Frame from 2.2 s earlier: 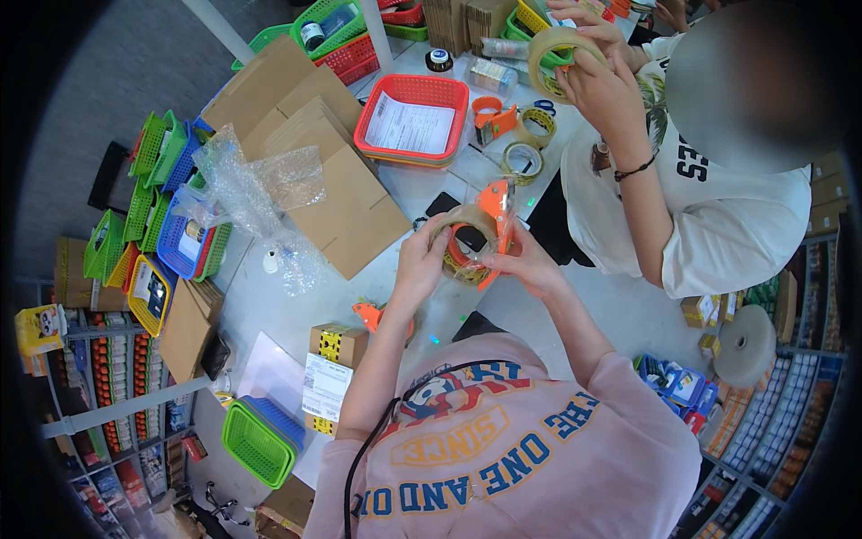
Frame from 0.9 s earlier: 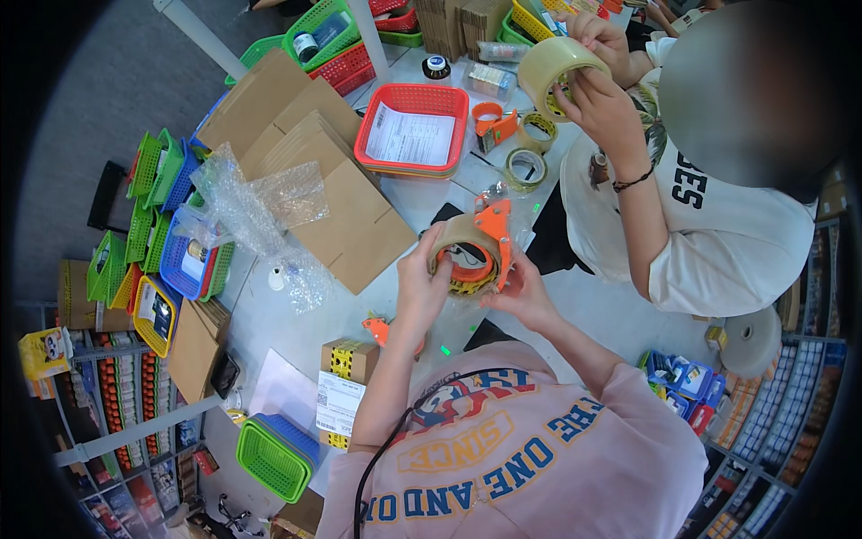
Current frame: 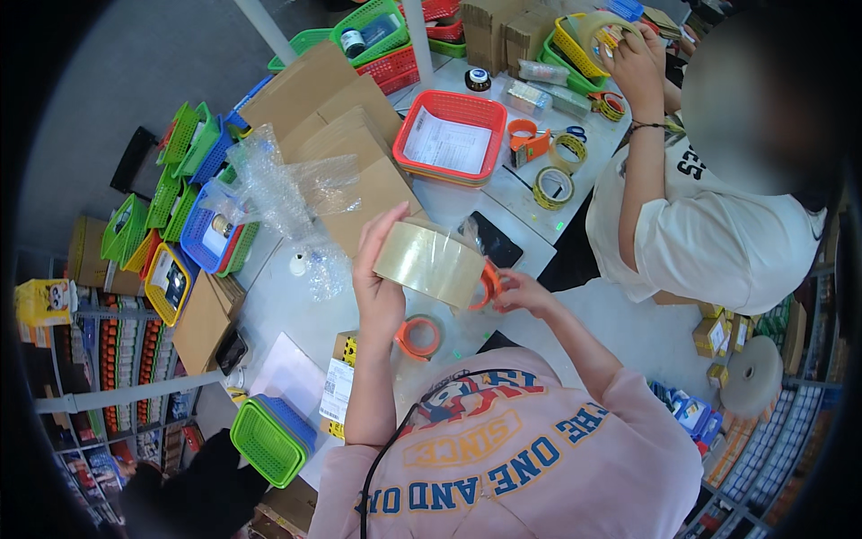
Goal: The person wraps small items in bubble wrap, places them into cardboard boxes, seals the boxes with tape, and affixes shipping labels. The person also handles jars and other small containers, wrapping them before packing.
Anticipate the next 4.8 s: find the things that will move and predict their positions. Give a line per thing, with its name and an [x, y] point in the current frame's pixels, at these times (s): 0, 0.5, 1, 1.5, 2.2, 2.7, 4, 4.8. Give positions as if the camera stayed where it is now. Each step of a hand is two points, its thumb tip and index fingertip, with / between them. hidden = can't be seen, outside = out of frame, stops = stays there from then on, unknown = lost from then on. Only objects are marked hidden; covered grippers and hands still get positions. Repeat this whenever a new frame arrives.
clear packing tape roll: [428, 263] [434, 246] [447, 261] [442, 271] [435, 264] [424, 223] [455, 252] [482, 231]
orange tape dispenser: [485, 284] [465, 294] stops
left hand: [405, 243]/[405, 206] [394, 260]/[399, 197] [416, 269]/[427, 216] [413, 275]/[422, 235] [408, 269]/[423, 226] [396, 229]/[409, 181] [441, 235]/[448, 196] outside
right hand: [496, 302]/[491, 274] [500, 248]/[498, 235] [498, 280]/[505, 249] [502, 271]/[520, 272] [515, 280]/[507, 247] [543, 320]/[507, 223] [500, 286]/[489, 212] [509, 276]/[511, 239]

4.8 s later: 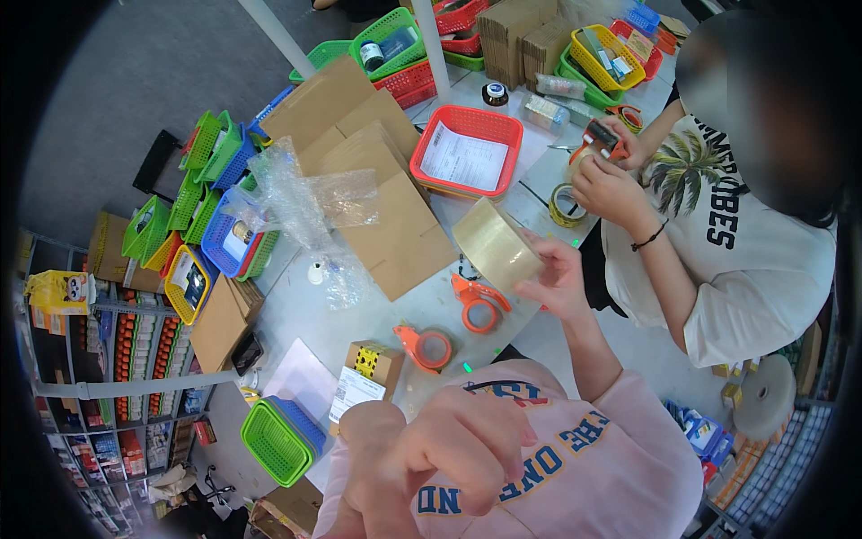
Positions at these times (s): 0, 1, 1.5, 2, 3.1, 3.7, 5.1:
clear packing tape roll: [496, 245] [502, 226] [508, 220] [515, 214] [515, 214] [515, 214] hidden
orange tape dispenser with tape: [541, 170] [541, 170] [541, 170] [478, 254] [314, 483] [339, 472] [397, 427]
left hand: outside [335, 486]/[449, 498] [457, 269]/[444, 245] [493, 277]/[499, 267] [337, 428]/[348, 420] [311, 403]/[314, 408] [333, 345]/[329, 345]
right hand: [516, 293]/[518, 257] [518, 275]/[512, 259] [560, 258]/[545, 246] [531, 277]/[519, 252] [419, 475]/[402, 461] [418, 475]/[390, 467] [459, 431]/[432, 410]

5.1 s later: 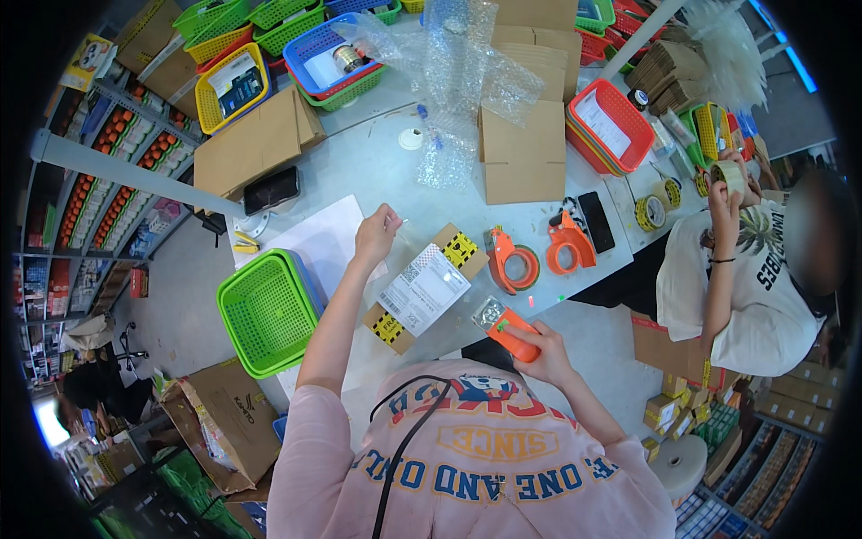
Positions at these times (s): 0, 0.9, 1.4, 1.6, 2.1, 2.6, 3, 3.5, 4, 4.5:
orange tape dispenser with tape: [509, 330] [485, 312] [510, 336] [507, 332] [503, 303] [499, 342] [480, 348] [489, 353] [474, 332] [468, 330]
left hand: [399, 222]/[392, 221] [421, 249]/[412, 242] [475, 275]/[464, 231] [475, 286]/[466, 231] [458, 274]/[464, 233] [468, 317]/[472, 315] [440, 315]/[451, 315] [387, 249]/[389, 252] [423, 260]/[413, 229] [452, 296]/[464, 251]
right hand: [520, 358]/[508, 328] [493, 337]/[484, 309] [510, 361]/[500, 334] [507, 361]/[496, 331] [505, 329]/[499, 302] [502, 372]/[500, 350] [484, 379]/[485, 357] [499, 386]/[491, 348] [480, 356]/[475, 326] [479, 358]/[470, 328]

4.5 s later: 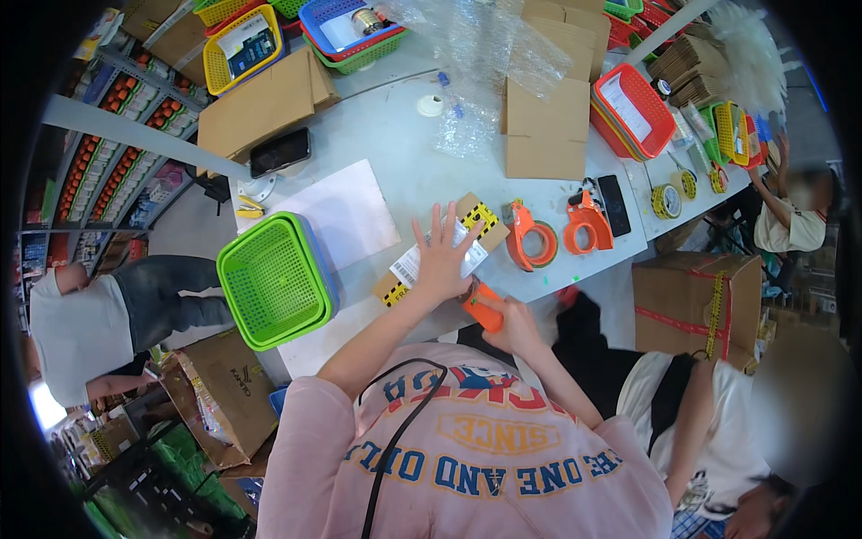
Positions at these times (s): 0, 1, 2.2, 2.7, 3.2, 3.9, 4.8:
orange tape dispenser with tape: [483, 306] [471, 334] [468, 332] [497, 258] [480, 272] stops
small labeled cardboard box: [440, 256] [439, 251] [445, 256] [410, 237] [414, 237] [486, 258] hidden
left hand: [468, 269]/[484, 223] [438, 295]/[446, 298] [448, 291]/[458, 242] [438, 275]/[395, 221] [383, 234]/[380, 210] [417, 250]/[444, 223] [559, 347]/[563, 331]
right hand: [493, 337]/[484, 304] [478, 361]/[477, 337] [476, 364]/[468, 329] [481, 285]/[474, 260] [440, 247]/[453, 217] [505, 329]/[550, 248] [739, 436]/[749, 422]

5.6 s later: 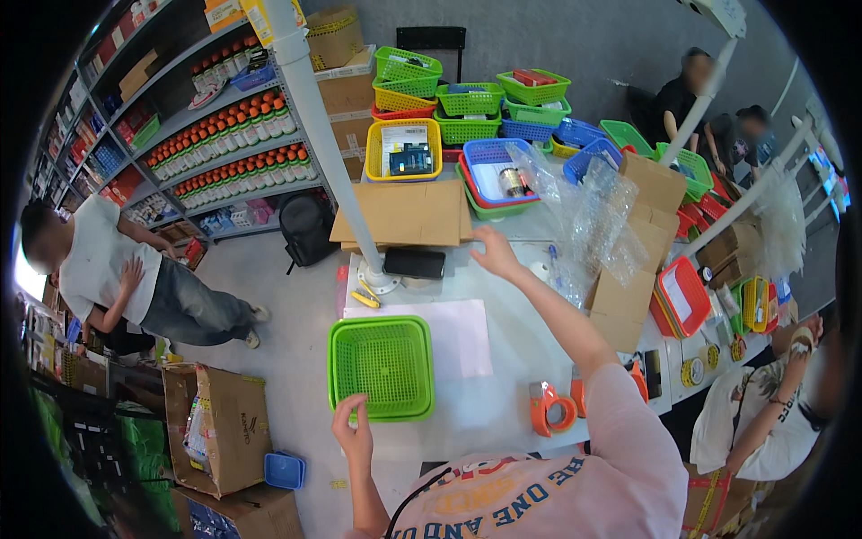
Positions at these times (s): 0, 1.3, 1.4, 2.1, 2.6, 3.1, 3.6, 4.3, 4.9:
blue plastic basket: [501, 171] [528, 259] [524, 254] [518, 255] [389, 350] [410, 295] [381, 366] stops
green plastic basket: [381, 368] [381, 368] [381, 368] [381, 368] [388, 411] [322, 386] [310, 515] [276, 481] [283, 469]
nested red and green baskets: [496, 206] [491, 280] [514, 283] stops
glass jar with gold lid: [512, 182] [512, 182] [512, 182] [530, 258] [405, 347] [430, 295] [397, 367] [366, 385] [390, 365]
small dark bottle with red cap: [525, 182] [525, 182] [526, 189] [534, 246] [392, 328] [414, 272] [393, 345] stops
printed order sheet: [493, 181] [493, 181] [493, 181] [511, 243] [387, 364] [403, 296] [383, 372] stops
piece of bubble wrap: [537, 172] [537, 172] [550, 276] [542, 265] [536, 255] stops
left hand: [361, 407]/[364, 400] [420, 371]/[422, 363] [441, 363]/[444, 353] [335, 357]/[330, 347] [335, 384]/[328, 379] [289, 433]/[283, 433] outside [285, 520]/[288, 529] [298, 438]/[295, 433]
right hand: [471, 252]/[470, 237] [508, 318]/[512, 313] [511, 309]/[516, 304] [543, 301]/[540, 291] [460, 393]/[447, 390] [479, 357]/[467, 353] [429, 408]/[415, 407] [391, 402]/[364, 380] [406, 372]/[409, 362]

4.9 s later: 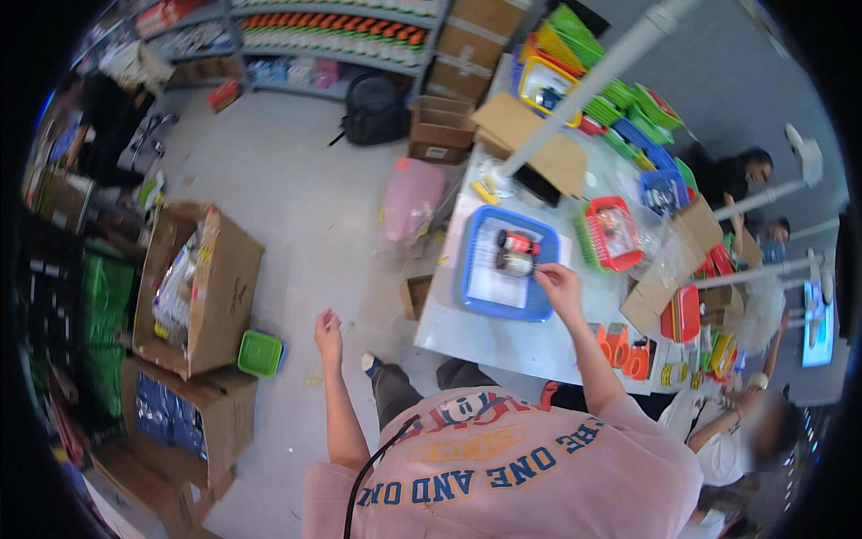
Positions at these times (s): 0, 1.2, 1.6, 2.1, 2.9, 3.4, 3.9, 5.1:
glass jar with gold lid: [515, 264] [626, 308] [595, 296] [585, 270] [547, 252] [558, 242] [558, 242] [568, 243]
small dark bottle with red cap: [519, 244] [618, 287] [586, 273] [582, 292] [574, 323] [584, 340] [575, 320] [541, 313]
printed order sheet: [498, 267] [519, 255] [492, 281] [504, 281] stops
left hand: [336, 318]/[330, 312] [502, 236]/[494, 229] [483, 254]/[477, 230] [517, 284]/[530, 258] [577, 341]/[572, 318] [580, 358]/[584, 335] [581, 330]/[567, 317] [548, 314]/[534, 305]
right hand: [535, 276]/[538, 267] [624, 324]/[609, 297] [593, 314]/[580, 285] [584, 277]/[572, 266] [544, 261]/[548, 243] [590, 261]/[600, 256] [604, 264]/[610, 260] [560, 246]/[561, 236]

